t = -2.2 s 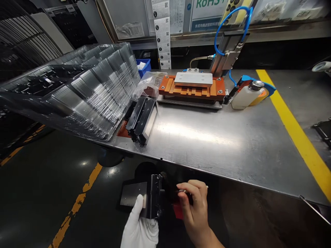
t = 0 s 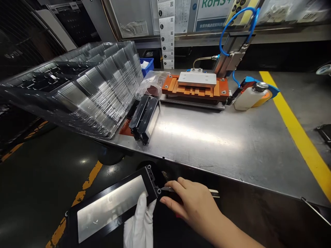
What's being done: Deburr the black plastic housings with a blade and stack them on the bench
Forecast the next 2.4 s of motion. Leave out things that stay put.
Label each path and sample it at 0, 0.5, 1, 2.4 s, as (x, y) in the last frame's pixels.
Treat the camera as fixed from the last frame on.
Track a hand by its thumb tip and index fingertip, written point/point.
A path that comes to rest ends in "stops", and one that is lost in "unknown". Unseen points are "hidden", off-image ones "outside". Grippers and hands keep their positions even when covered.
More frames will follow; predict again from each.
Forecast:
black plastic housing with silver panel: hidden hidden (117, 203) (126, 191)
slim utility knife: (190, 192) (192, 188) (192, 186) (194, 186)
right hand: (164, 196)/(167, 188) (162, 195)/(171, 187) (161, 195)/(170, 189) (162, 210)/(176, 200)

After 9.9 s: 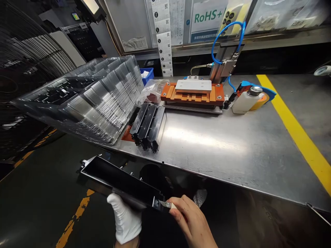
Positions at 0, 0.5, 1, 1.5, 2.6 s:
black plastic housing with silver panel: (120, 182) (133, 190) (137, 189) (124, 205) (148, 208)
slim utility knife: (173, 206) (172, 218) (166, 214) (182, 191) (164, 205)
left hand: (109, 194)/(135, 173) (119, 179)/(137, 178) (125, 181)/(141, 180) (114, 187)/(134, 184) (142, 190)/(154, 190)
right hand: (170, 211)/(164, 209) (170, 223)/(163, 217) (165, 218)/(160, 214) (179, 192)/(176, 191) (162, 208)/(159, 206)

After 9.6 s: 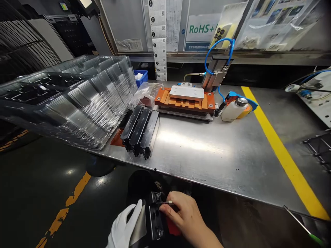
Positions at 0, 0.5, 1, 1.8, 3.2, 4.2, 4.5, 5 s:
black plastic housing with silver panel: (146, 222) (147, 223) (148, 224) (141, 219) (135, 210) (123, 213) (124, 212) (124, 217)
slim utility knife: (170, 203) (171, 206) (169, 193) (165, 217) (171, 224) (161, 239) (168, 206) (172, 203)
left hand: (134, 221)/(141, 203) (134, 220)/(141, 204) (139, 226)/(142, 199) (137, 225)/(134, 199) (127, 218)/(134, 193) (116, 215)/(139, 190) (118, 217)/(139, 192) (116, 222)/(142, 197)
right hand: (160, 206)/(169, 211) (163, 209)/(171, 214) (171, 195)/(164, 205) (164, 222)/(166, 238) (163, 232)/(159, 242) (159, 209)/(146, 234) (168, 210)/(161, 199) (168, 206)/(162, 197)

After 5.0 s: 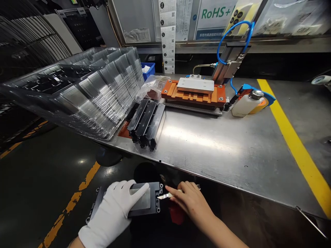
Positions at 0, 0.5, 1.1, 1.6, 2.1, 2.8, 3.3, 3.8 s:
black plastic housing with silver panel: (130, 201) (132, 206) (133, 201) (133, 201) (133, 201) (124, 203) (141, 201) hidden
slim utility knife: (176, 193) (173, 196) (169, 219) (170, 218) (172, 215) (167, 208) (161, 212) (172, 204)
left hand: (123, 205)/(147, 185) (121, 216)/(150, 193) (125, 208)/(146, 185) (123, 206)/(145, 183) (123, 206)/(145, 183) (121, 205)/(123, 190) (131, 213)/(131, 210) unknown
right hand: (172, 196)/(166, 187) (171, 198)/(164, 190) (163, 206)/(160, 220) (164, 205)/(160, 217) (163, 205)/(161, 217) (167, 211)/(160, 216) (163, 201)/(157, 207) (153, 236)/(168, 213)

